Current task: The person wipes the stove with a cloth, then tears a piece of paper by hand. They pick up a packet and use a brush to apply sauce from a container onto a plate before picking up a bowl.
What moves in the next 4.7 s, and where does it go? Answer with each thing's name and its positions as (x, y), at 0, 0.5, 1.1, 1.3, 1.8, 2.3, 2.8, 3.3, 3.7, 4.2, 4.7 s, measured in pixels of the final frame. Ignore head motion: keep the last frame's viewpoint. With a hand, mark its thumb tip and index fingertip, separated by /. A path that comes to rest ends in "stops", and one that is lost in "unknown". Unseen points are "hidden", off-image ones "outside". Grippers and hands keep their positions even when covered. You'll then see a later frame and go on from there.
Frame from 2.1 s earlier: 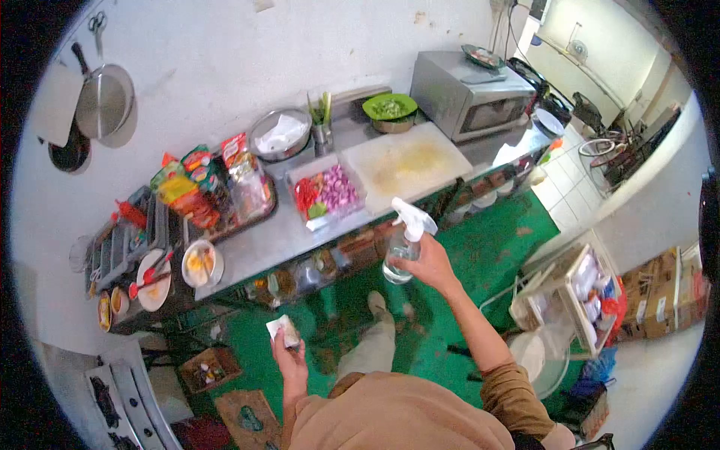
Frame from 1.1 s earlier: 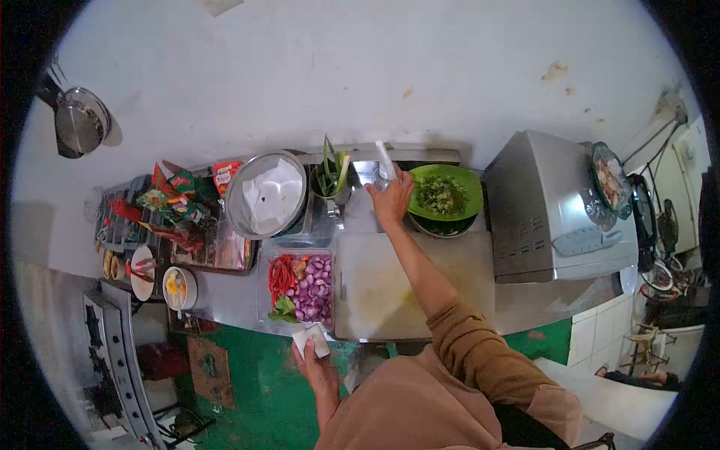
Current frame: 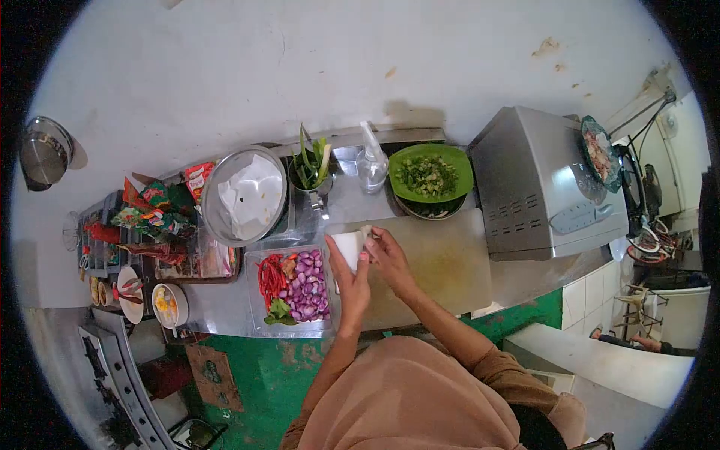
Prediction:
folded white tissue paper: (350, 247) (355, 251) (357, 267) (383, 247) (360, 253) (357, 254) (348, 204) (342, 182) (342, 167) stops
clear tray of shallots and chilies: (292, 287) (292, 287) (292, 287) (292, 287) (292, 287) (292, 287) (292, 287) (292, 287) (292, 287) (294, 287) (343, 280)
left hand: (360, 254)/(328, 236) (343, 254)/(344, 239) (331, 254)/(338, 234) (326, 254)/(334, 238) (343, 261)/(343, 243) (343, 260)/(347, 246) (320, 264)/(320, 251) (304, 275)/(306, 266) (263, 318)/(260, 311) (255, 313)/(251, 305) (302, 315)/(298, 301)
right hand: (365, 243)/(372, 228) (360, 250)/(358, 224) (367, 279)/(374, 257) (391, 256)/(394, 232) (369, 262)/(372, 252) (366, 261)/(373, 253) (348, 208)/(358, 205) (342, 184)/(349, 186) (352, 179)/(349, 179) (323, 295)/(334, 275) (384, 296)/(390, 264)

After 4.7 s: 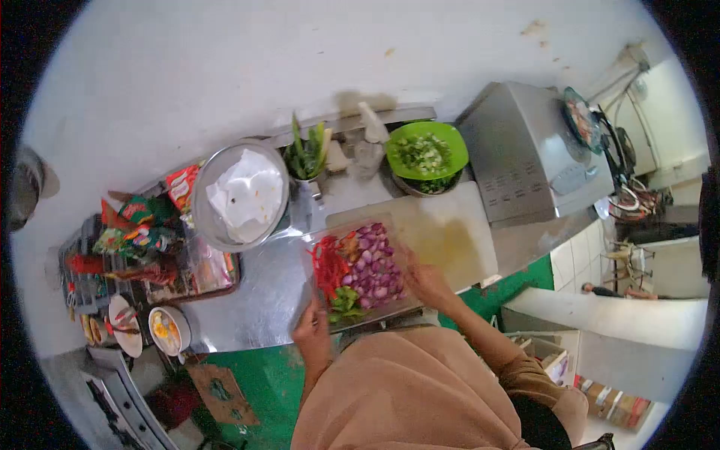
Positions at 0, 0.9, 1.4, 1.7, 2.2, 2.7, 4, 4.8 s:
clear tray of shallots and chilies: (357, 269) (456, 230) stops
large kitchen knife: (574, 179) (574, 179) (574, 179) (580, 198) (474, 231) (469, 230) (162, 369) hidden
left hand: (322, 313)/(314, 300) (439, 267)/(424, 253) (356, 291)/(346, 284) (361, 298)/(354, 290) (380, 290)/(373, 283) (370, 338)/(360, 333) (247, 425)/(245, 419) (130, 356)/(133, 349)
right hand: (403, 278)/(404, 245) (504, 235)/(510, 229) (596, 182)/(593, 166) (604, 206)/(604, 192) (487, 288)/(493, 266) (466, 270)/(476, 254) (157, 382)/(158, 378) (131, 337)/(123, 325)

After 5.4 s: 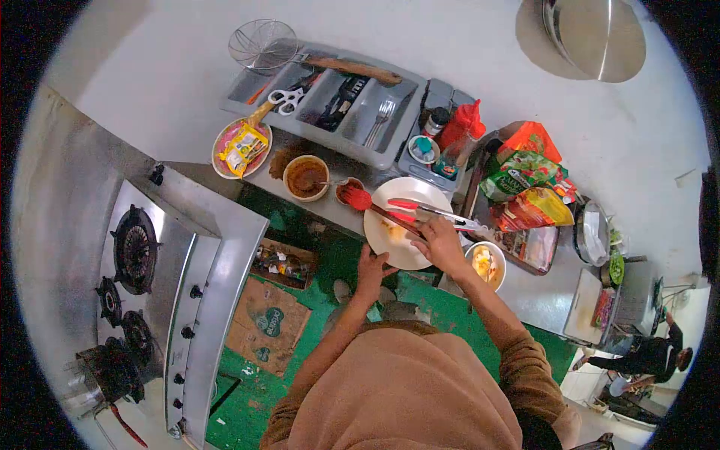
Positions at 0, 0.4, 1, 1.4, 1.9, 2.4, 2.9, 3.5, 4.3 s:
brown cloth: (282, 161) (282, 161) (279, 159) (264, 207) (261, 266) (221, 212) (185, 193) (195, 214) (142, 200)
left hand: (389, 254)/(382, 241) (318, 234)/(316, 227) (273, 183)/(276, 168) (260, 229)/(259, 218) (272, 282)/(270, 274) (255, 303)/(254, 299) (257, 323)/(260, 319) (233, 319)/(236, 315) (231, 325)/(230, 319)
right hand: (416, 245)/(421, 225) (386, 235)/(389, 226) (374, 241)/(375, 237) (353, 258)/(355, 253) (267, 269)/(261, 258) (235, 238)/(222, 223) (196, 209)/(182, 199) (204, 227)/(196, 222) (155, 200)/(140, 208)

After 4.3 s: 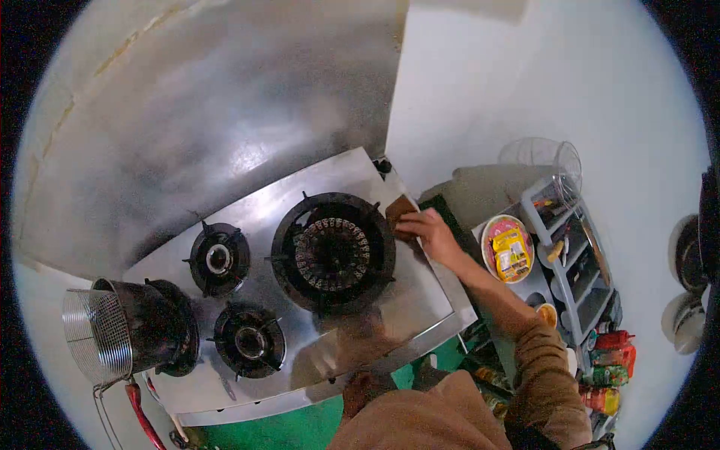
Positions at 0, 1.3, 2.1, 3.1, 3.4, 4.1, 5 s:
brown cloth: (401, 213) (242, 231) (301, 175) (313, 341) (244, 212) (252, 295) (409, 290)
left hand: (376, 385)/(376, 378) (359, 375)/(359, 369) (359, 377)/(359, 372) (375, 386)/(372, 378) unknown
right hand: (426, 235)/(401, 225) (261, 237)/(249, 248) (319, 174)/(302, 180) (336, 330)/(316, 322) (245, 213)/(243, 209) (263, 304)/(266, 300) (406, 304)/(405, 295)

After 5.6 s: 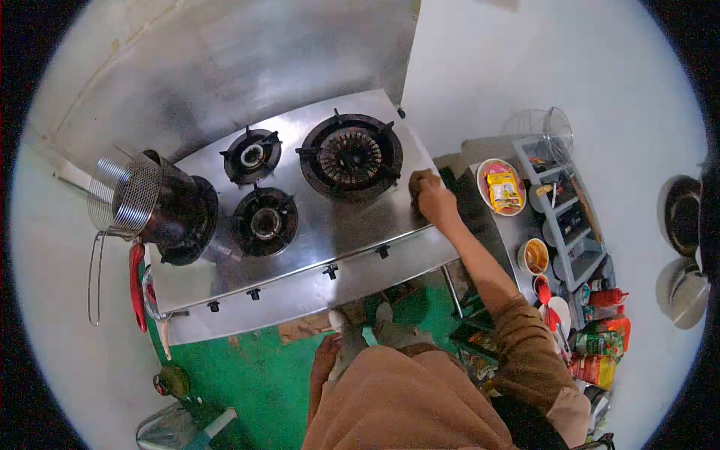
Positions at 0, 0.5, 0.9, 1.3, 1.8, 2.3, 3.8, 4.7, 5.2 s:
brown cloth: (420, 183) (350, 224) (408, 194) (336, 216) (410, 201) (289, 162) (298, 174) (364, 224) (402, 214)
left hand: (342, 345)/(340, 336) (344, 345)/(342, 339) (333, 354)/(332, 347) (339, 345)/(338, 338) (334, 351)/(334, 346) (323, 345)/(324, 340) (286, 350)/(287, 343) (295, 334)/(293, 327) (281, 319)/(286, 314)
right hand: (422, 192)/(424, 183) (351, 233)/(354, 227) (412, 197)/(416, 189) (331, 227)/(329, 225) (409, 210)/(408, 192) (292, 164)/(286, 158) (297, 184)/(297, 179) (364, 238)/(358, 224) (408, 222)/(407, 209)

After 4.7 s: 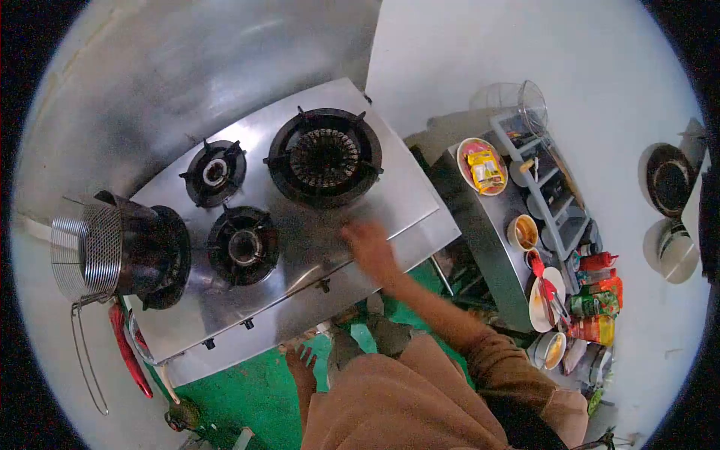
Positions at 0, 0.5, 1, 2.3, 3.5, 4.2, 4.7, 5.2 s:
brown cloth: (352, 232) (390, 213) (394, 177) (248, 134) (290, 109) (290, 105) (288, 108) (305, 102)
left hand: (298, 352)/(293, 345) (280, 340)/(282, 332) (282, 341)/(284, 336) (290, 343)/(287, 344) (281, 347)/(293, 342) (290, 343)/(287, 346) (290, 342)/(285, 346) (293, 347)/(290, 350)
right hand: (355, 246)/(347, 233) (398, 221)/(395, 207) (400, 187)/(393, 175) (255, 131)/(243, 136) (295, 103)/(287, 106) (297, 101)/(288, 105) (300, 105)/(297, 106) (310, 97)/(303, 101)

